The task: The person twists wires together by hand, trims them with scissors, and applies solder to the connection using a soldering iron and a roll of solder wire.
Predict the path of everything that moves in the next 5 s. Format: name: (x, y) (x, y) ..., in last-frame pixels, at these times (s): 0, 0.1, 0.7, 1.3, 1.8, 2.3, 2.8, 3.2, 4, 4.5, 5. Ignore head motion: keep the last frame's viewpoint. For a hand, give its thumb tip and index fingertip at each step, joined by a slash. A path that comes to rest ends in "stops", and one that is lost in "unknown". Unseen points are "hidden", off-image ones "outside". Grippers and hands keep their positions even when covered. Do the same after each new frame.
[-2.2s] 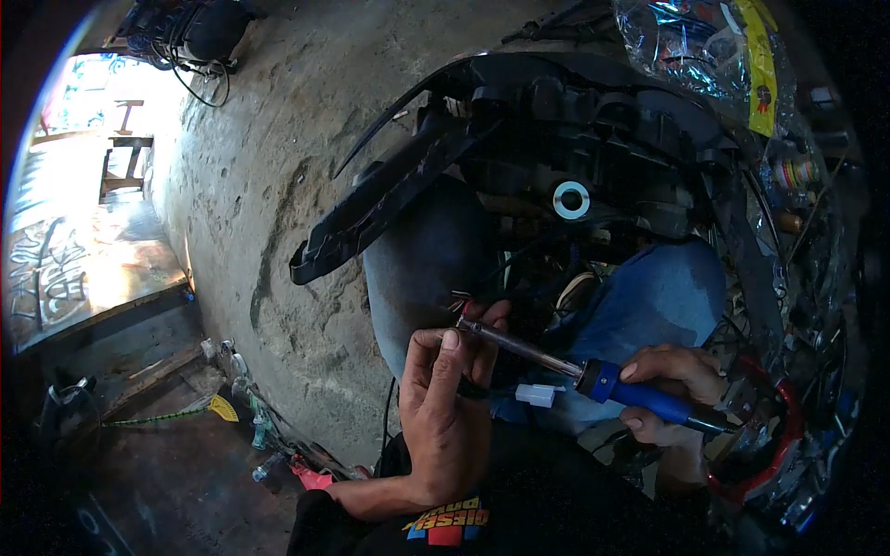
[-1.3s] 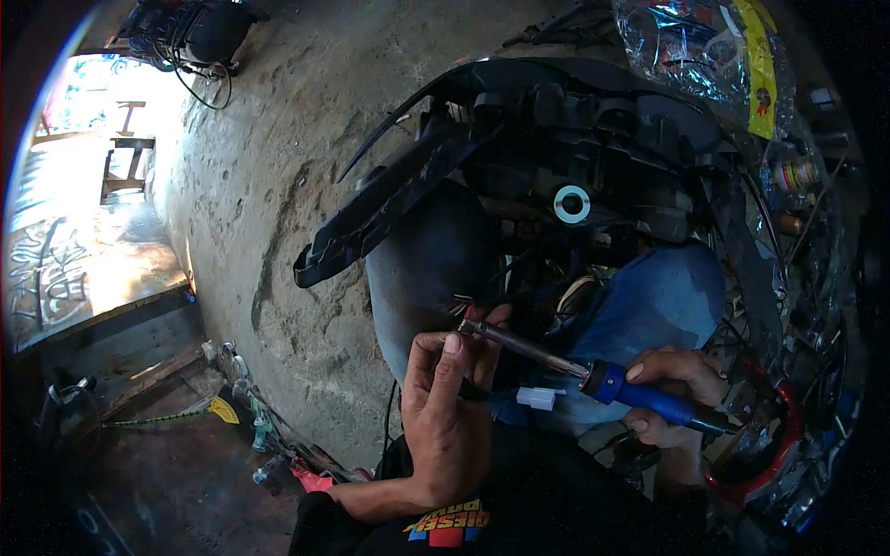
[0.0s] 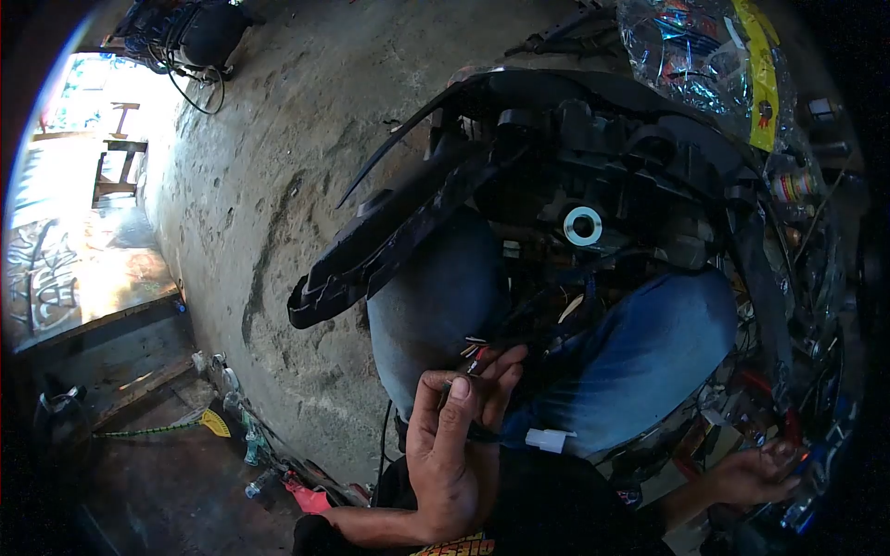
blue soldering iron: (804, 460) (802, 456) (783, 450) (727, 443) (737, 442) (757, 471) (755, 486) (765, 466) (724, 481) (756, 475) (751, 465)
black wire harness with white connector: (483, 353) (486, 356) (566, 419) (594, 424) (614, 422) (640, 408) (659, 408) (652, 401) (627, 414) (654, 399) (662, 396)
left hand: (457, 381)/(473, 379) (463, 385)/(476, 383) (547, 468)/(574, 442) (608, 478)/(632, 448) (641, 466)/(652, 442) (674, 436)/(680, 421) (691, 444)/(702, 419) (691, 440)/(705, 418) (628, 435)/(649, 413) (601, 368)/(617, 336) (571, 251)/(562, 228)
right hand: (791, 481)/(801, 448) (789, 475)/(801, 446) (770, 468)/(781, 446) (726, 472)/(727, 447) (728, 475)/(735, 450) (734, 498)/(747, 480) (682, 475)/(736, 489) (696, 465)/(748, 456) (644, 461)/(695, 489) (691, 444)/(737, 488) (690, 438)/(732, 472)

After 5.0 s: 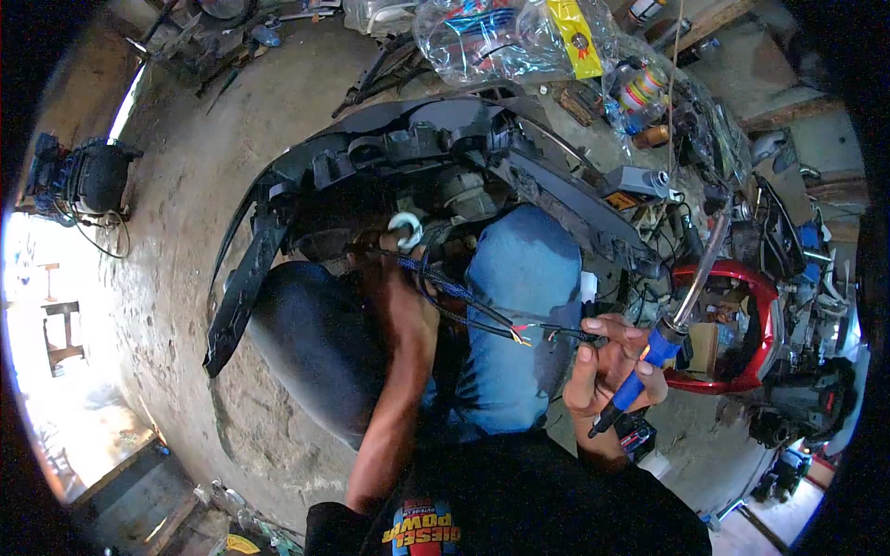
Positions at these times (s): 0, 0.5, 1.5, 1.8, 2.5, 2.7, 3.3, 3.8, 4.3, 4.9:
blue soldering iron: (666, 341) (664, 332) (598, 452) (604, 444) (666, 421) (665, 417) (648, 392) stops
white roll of solder wire: (405, 229) (454, 394) (495, 350) (497, 357) (485, 359) stops
left hand: (409, 255)/(398, 241) (468, 400)/(458, 378) (503, 368)/(488, 350) (504, 373)/(493, 356) (499, 374)/(478, 362) (502, 374)/(476, 364) (504, 374)/(480, 363) stops
right hand: (581, 351)/(640, 358) (586, 340)/(638, 352) (576, 496)/(575, 479) (588, 490)/(590, 473) (679, 450)/(682, 426) (678, 444)/(690, 412) (673, 419)/(674, 385) (671, 415)/(672, 385) (668, 416)/(673, 386) (668, 423)/(665, 389)

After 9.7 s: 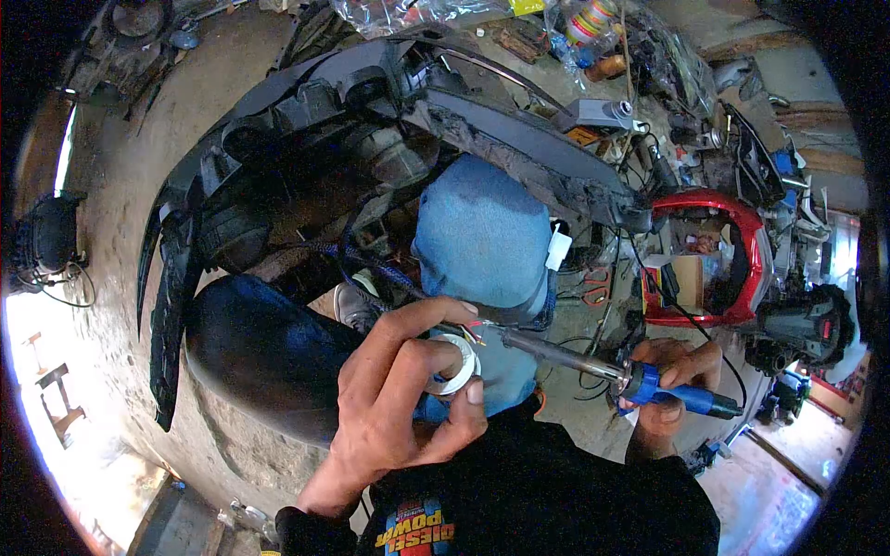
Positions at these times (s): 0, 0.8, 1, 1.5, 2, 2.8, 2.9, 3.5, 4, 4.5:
blue soldering iron: (640, 382) (640, 381) (642, 381) (639, 381) (637, 378) (640, 379) (646, 379) (628, 369) (540, 335) (571, 332)
white roll of solder wire: (452, 364) (452, 364) (452, 365) (454, 363) (454, 362) (456, 363) (455, 363) (431, 383) (382, 407) (347, 271)
left hand: (470, 373)/(451, 365) (476, 377)/(447, 365) (478, 376)/(449, 365) (474, 372)/(453, 361) (475, 373)/(455, 362) (476, 373)/(455, 362) (475, 372)/(452, 363) (454, 400)/(428, 380) (374, 419)/(380, 401) (364, 284)/(345, 270)
right hand: (661, 419)/(668, 372) (665, 422)/(669, 373) (663, 421)/(673, 372) (663, 421)/(668, 372) (657, 417)/(668, 370) (663, 421)/(668, 371) (668, 419)/(670, 370) (562, 401)/(598, 400) (517, 343)/(515, 368) (527, 365)/(530, 337)

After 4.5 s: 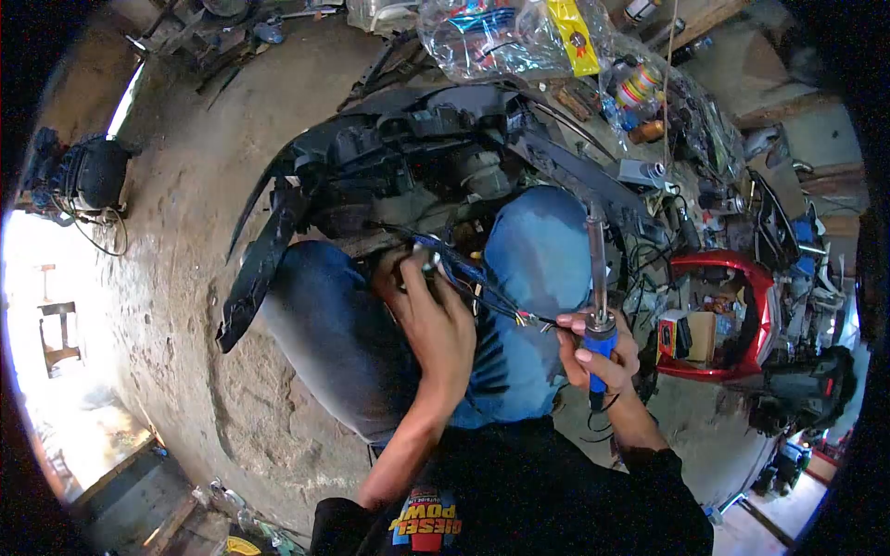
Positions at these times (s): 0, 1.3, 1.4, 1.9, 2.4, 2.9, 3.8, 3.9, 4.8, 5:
blue soldering iron: (599, 335) (554, 401) (590, 393) (635, 341) (620, 313) (594, 317) stops
white roll of solder wire: (426, 260) (402, 209) stops
black wire harness with white connector: (520, 316) (446, 365) (436, 366) (450, 356) (434, 350) stops
left hand: (439, 272)/(426, 258) (451, 404)/(477, 389) (447, 404)/(466, 392) (465, 400)/(458, 344) (461, 393)/(440, 341) stops
right hand: (561, 362)/(567, 335) (504, 450)/(516, 432) (570, 435)/(568, 415) (660, 367)/(660, 316) (662, 312)/(648, 296) (635, 308)/(618, 299) (630, 317)/(618, 301) stops

